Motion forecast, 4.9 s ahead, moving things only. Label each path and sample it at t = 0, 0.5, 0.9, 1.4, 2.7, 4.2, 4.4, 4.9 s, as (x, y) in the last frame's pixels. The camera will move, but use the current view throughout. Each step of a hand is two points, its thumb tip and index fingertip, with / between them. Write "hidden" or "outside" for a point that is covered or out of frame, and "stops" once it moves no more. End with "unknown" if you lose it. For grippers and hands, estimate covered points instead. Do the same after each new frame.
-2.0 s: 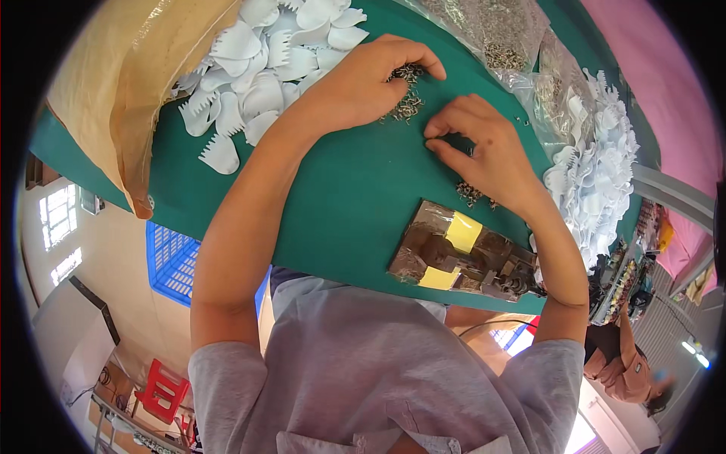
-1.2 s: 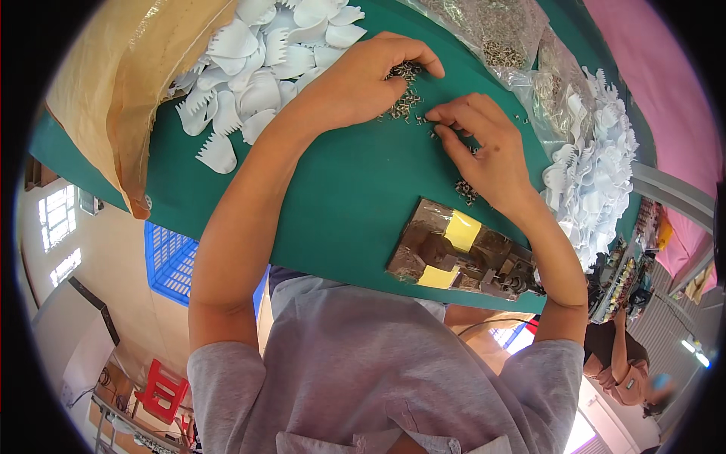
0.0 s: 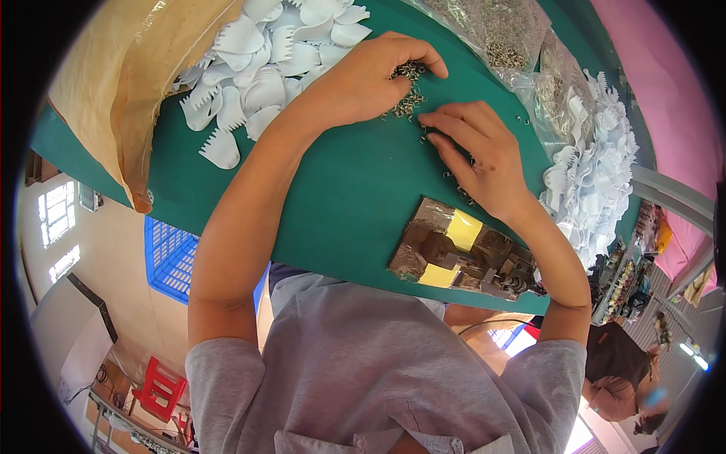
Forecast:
small tangle of metal springs: hidden hidden hidden hidden (412, 109) (465, 134) (461, 126) (485, 147)
right hand: (436, 139)/(428, 122) (427, 142)/(418, 121) (460, 184)/(457, 175) (440, 124)/(444, 112) (422, 118)/(422, 108) (475, 139)/(465, 129) (469, 129)/(462, 119) (492, 152)/(488, 143)

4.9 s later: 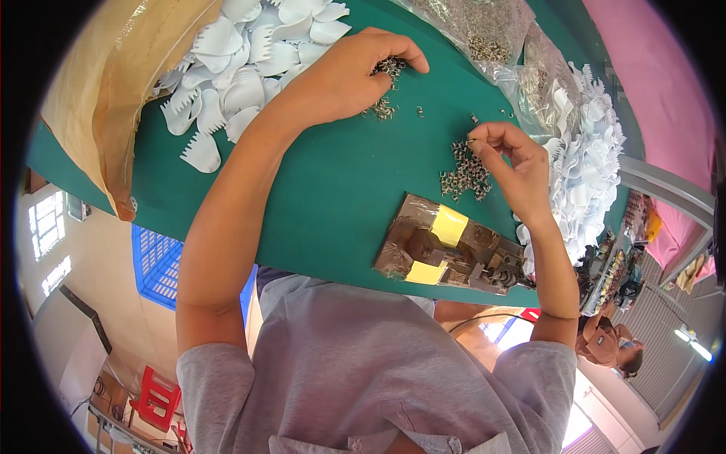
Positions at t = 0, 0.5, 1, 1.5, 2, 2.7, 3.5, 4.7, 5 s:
right hand: (476, 147)/(472, 137) (479, 140)/(477, 121) (453, 153)/(451, 142) (405, 123)/(405, 106) (413, 129)/(412, 112) (433, 153)/(435, 140) (403, 134)/(403, 122) (450, 148)/(449, 141) (407, 116)/(406, 100)

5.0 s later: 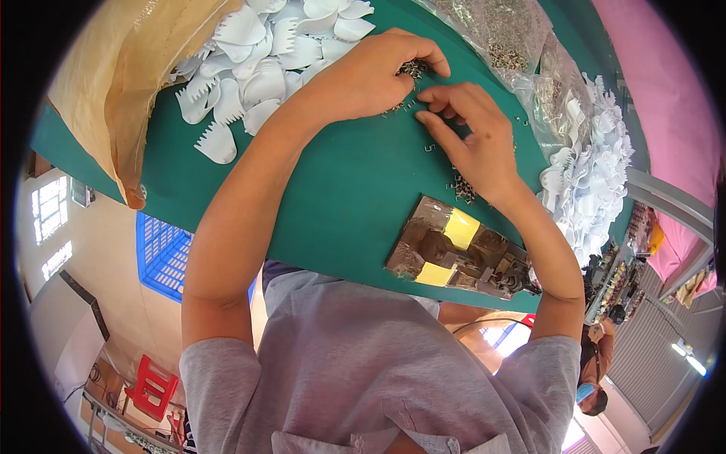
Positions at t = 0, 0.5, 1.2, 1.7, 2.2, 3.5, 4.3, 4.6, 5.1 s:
small tangle of metal springs: hidden hidden (447, 137) (447, 138) (445, 139) (461, 142) hidden hidden hidden
left hand: (403, 79)/(437, 70) (402, 81)/(437, 71) (400, 74)/(436, 64) (396, 77)/(434, 69) (394, 76)/(434, 70) (437, 133)/(437, 128) (435, 125)/(436, 121) (437, 75)/(451, 69) (428, 66)/(442, 61)
right hand: (425, 117)/(425, 101) (464, 185)/(463, 171) (461, 147)/(454, 129) (462, 146)/(454, 130) (460, 145)/(452, 131) (472, 150)/(471, 138) (465, 169)/(465, 158) (451, 145)/(451, 133) (414, 130)/(419, 121)

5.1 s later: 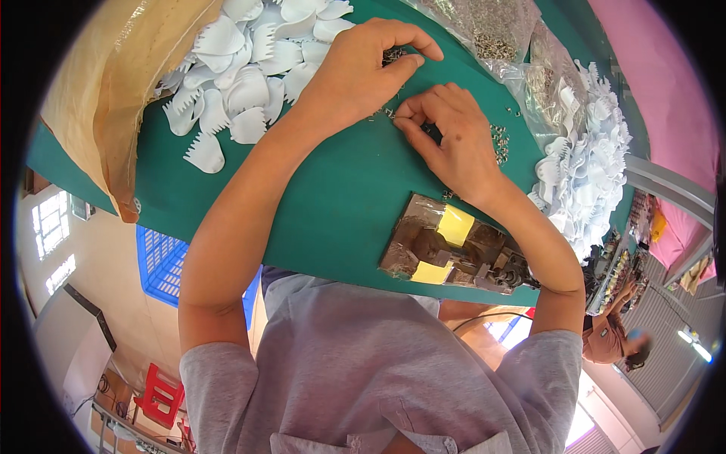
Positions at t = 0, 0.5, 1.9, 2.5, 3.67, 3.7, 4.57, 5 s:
left hand: (412, 62)/(426, 55) (412, 64)/(425, 59) (410, 60)/(421, 56) (403, 53)/(415, 49) (396, 52)/(412, 48) stops
right hand: (402, 127)/(406, 119) (431, 124)/(435, 120) (395, 126)/(396, 108) (414, 123)/(414, 103) (456, 148)/(455, 136) (457, 149)/(456, 137) (427, 127)/(430, 114) (435, 116)/(434, 97)

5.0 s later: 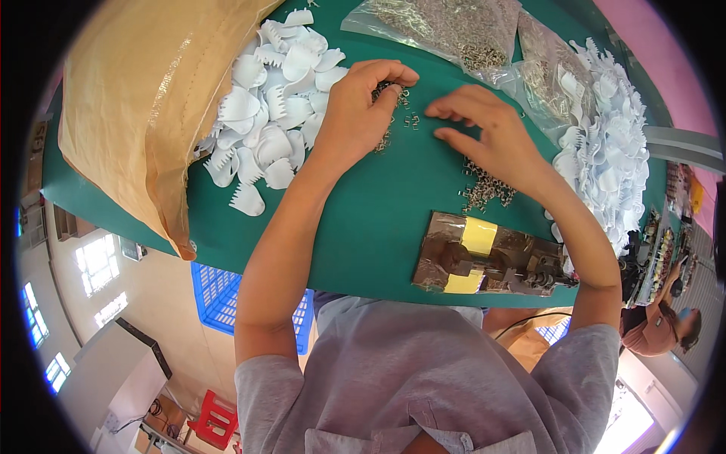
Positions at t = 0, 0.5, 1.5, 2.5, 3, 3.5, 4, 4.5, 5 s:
small metal spring: hidden hidden hidden hidden (413, 96) (426, 102) (425, 102) (459, 138) hidden
left hand: (394, 88)/(407, 75) (394, 89)/(407, 74) (394, 92)/(409, 72) (387, 94)/(407, 60) (388, 95)/(407, 59) (388, 95)/(407, 62) (404, 93)/(416, 64) (395, 92)/(406, 60) (393, 96)/(407, 62)
right hand: (443, 136)/(437, 118) (429, 132)/(430, 120) (430, 118)/(435, 113) (434, 112)/(432, 102) (422, 103)/(418, 90) (439, 111)/(433, 96) (432, 114)/(431, 99) (465, 135)/(463, 125) (415, 111)/(413, 95)

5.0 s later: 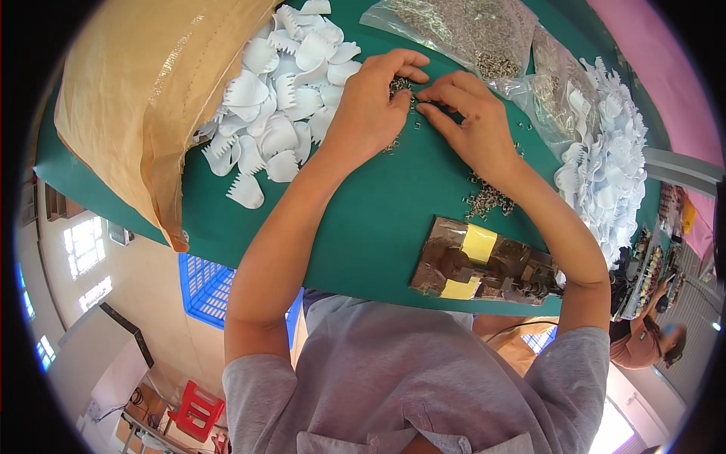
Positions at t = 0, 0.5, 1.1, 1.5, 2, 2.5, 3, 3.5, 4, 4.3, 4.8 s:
small tangle of metal springs: hidden hidden hidden hidden hidden hidden hidden (406, 109) (437, 127) (441, 122) (445, 124)
left hand: (404, 96)/(421, 62) (403, 94)/(420, 64) (397, 95)/(419, 63) (399, 95)/(421, 63) (398, 95)/(421, 62) (398, 95)/(421, 62) (397, 95)/(421, 62) (389, 94)/(418, 52) (386, 96)/(421, 57) (418, 112)/(433, 91) (428, 123)/(430, 114)
right hand: (424, 113)/(424, 96) (467, 147)/(467, 136) (420, 130)/(418, 109) (430, 132)/(429, 120) (439, 121)/(440, 107) (429, 115)/(429, 105) (473, 148)/(471, 136) (413, 119)/(411, 101) (455, 136)/(449, 119) (455, 132)/(452, 117) (459, 132)/(455, 115)

